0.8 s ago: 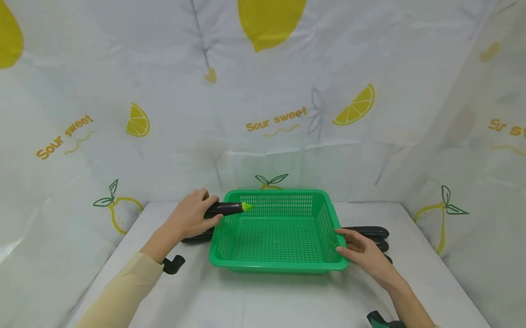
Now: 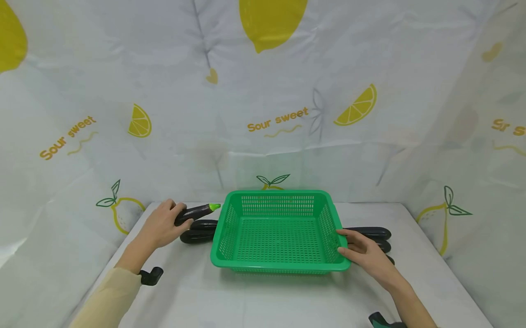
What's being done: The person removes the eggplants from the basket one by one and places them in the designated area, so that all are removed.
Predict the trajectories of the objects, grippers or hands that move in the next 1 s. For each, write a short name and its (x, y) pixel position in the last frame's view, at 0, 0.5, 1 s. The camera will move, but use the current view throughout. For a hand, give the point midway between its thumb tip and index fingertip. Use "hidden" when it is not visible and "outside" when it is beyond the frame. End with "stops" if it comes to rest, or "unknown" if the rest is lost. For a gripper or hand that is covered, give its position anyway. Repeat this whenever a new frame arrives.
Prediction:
dark purple eggplant with green stem: (196, 213) (197, 226) (202, 240)
left hand: (193, 217) (194, 232) (202, 243)

